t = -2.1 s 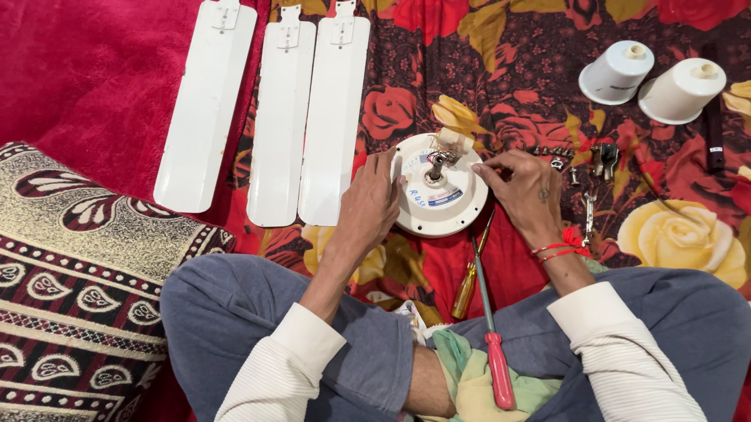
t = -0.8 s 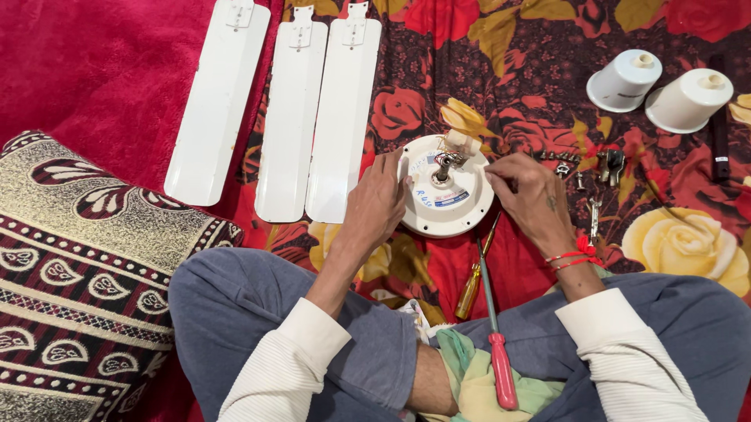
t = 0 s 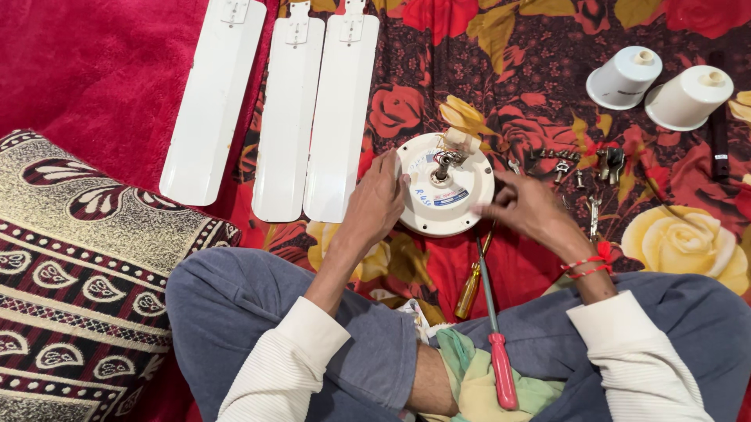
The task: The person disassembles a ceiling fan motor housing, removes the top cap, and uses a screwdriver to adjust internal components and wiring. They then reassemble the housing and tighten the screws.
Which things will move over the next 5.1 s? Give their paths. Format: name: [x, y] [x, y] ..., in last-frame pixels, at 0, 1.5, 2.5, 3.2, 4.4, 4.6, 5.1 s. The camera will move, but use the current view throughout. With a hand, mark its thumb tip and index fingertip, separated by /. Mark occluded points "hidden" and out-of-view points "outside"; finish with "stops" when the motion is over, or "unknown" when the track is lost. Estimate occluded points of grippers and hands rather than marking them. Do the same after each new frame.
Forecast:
left hand: [406, 176]/[393, 149] [391, 181]/[381, 174] [376, 163]/[348, 150] [373, 153]/[359, 133] [375, 155]/[364, 133] stops
right hand: [478, 211]/[488, 175] [480, 189]/[488, 170] [571, 156]/[574, 145] [533, 168]/[526, 162] [500, 181]/[492, 171] [494, 182]/[489, 172] [491, 188]/[489, 179]

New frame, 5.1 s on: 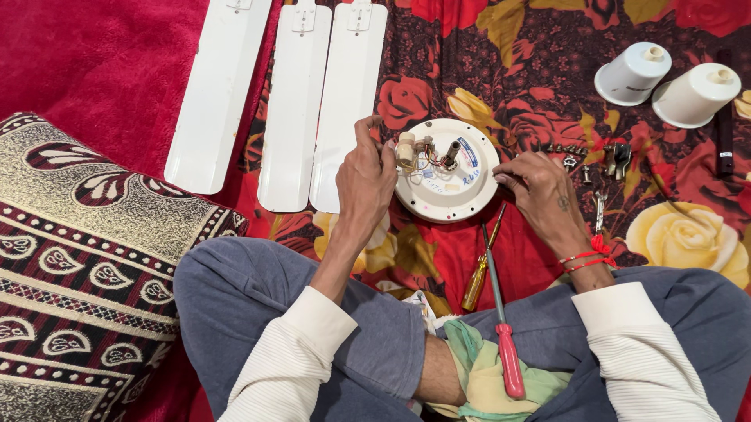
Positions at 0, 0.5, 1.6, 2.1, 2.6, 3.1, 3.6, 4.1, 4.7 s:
right hand: [501, 180]/[498, 171] [494, 179]/[502, 169] [492, 184]/[499, 168] [486, 181]/[499, 162] [492, 177]/[501, 161] [495, 175]/[499, 160] [493, 174]/[501, 167] [495, 174]/[501, 166] [489, 170]/[508, 170]

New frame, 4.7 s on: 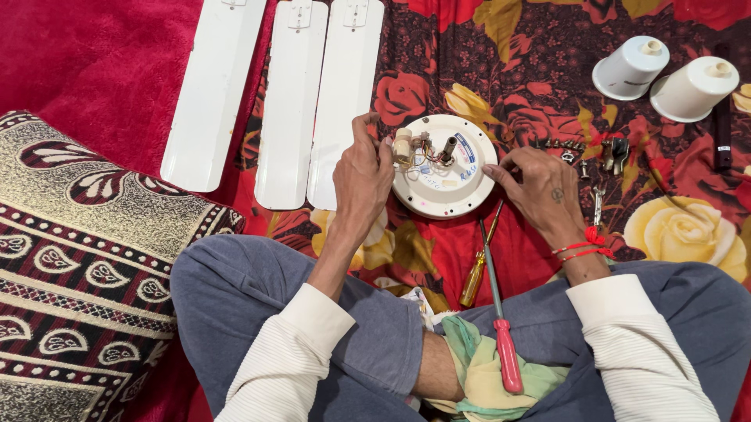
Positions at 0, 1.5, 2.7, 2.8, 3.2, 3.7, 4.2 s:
right hand: [487, 168]/[506, 168] [491, 163]/[502, 165] [493, 173]/[496, 167] [493, 173]/[498, 169] [493, 170]/[501, 167] [495, 174]/[497, 156] [493, 171]/[497, 167]

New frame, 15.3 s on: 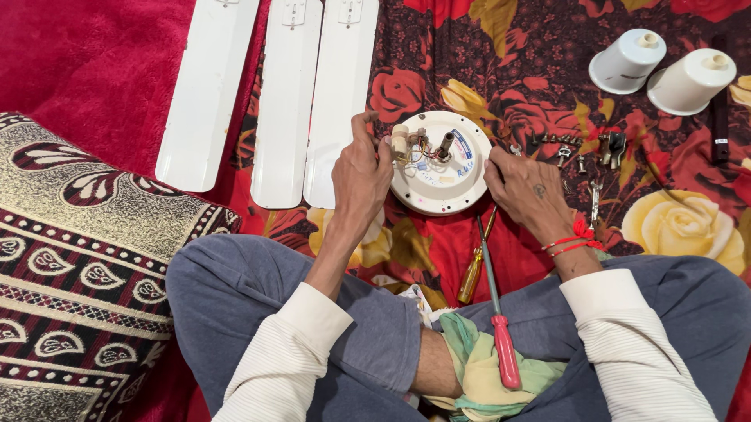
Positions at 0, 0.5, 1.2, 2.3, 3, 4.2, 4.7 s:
left hand: [384, 139]/[373, 116] [386, 138]/[375, 116] [387, 138]/[375, 115] [383, 140]/[372, 115] [381, 158]/[383, 150] [375, 182]/[383, 171] [391, 163]/[386, 169]
right hand: [488, 163]/[497, 165] [522, 138]/[519, 161] [529, 151]/[542, 137] [526, 148]/[533, 146] [490, 179]/[503, 199] [485, 164]/[493, 166] [485, 166]/[494, 171]

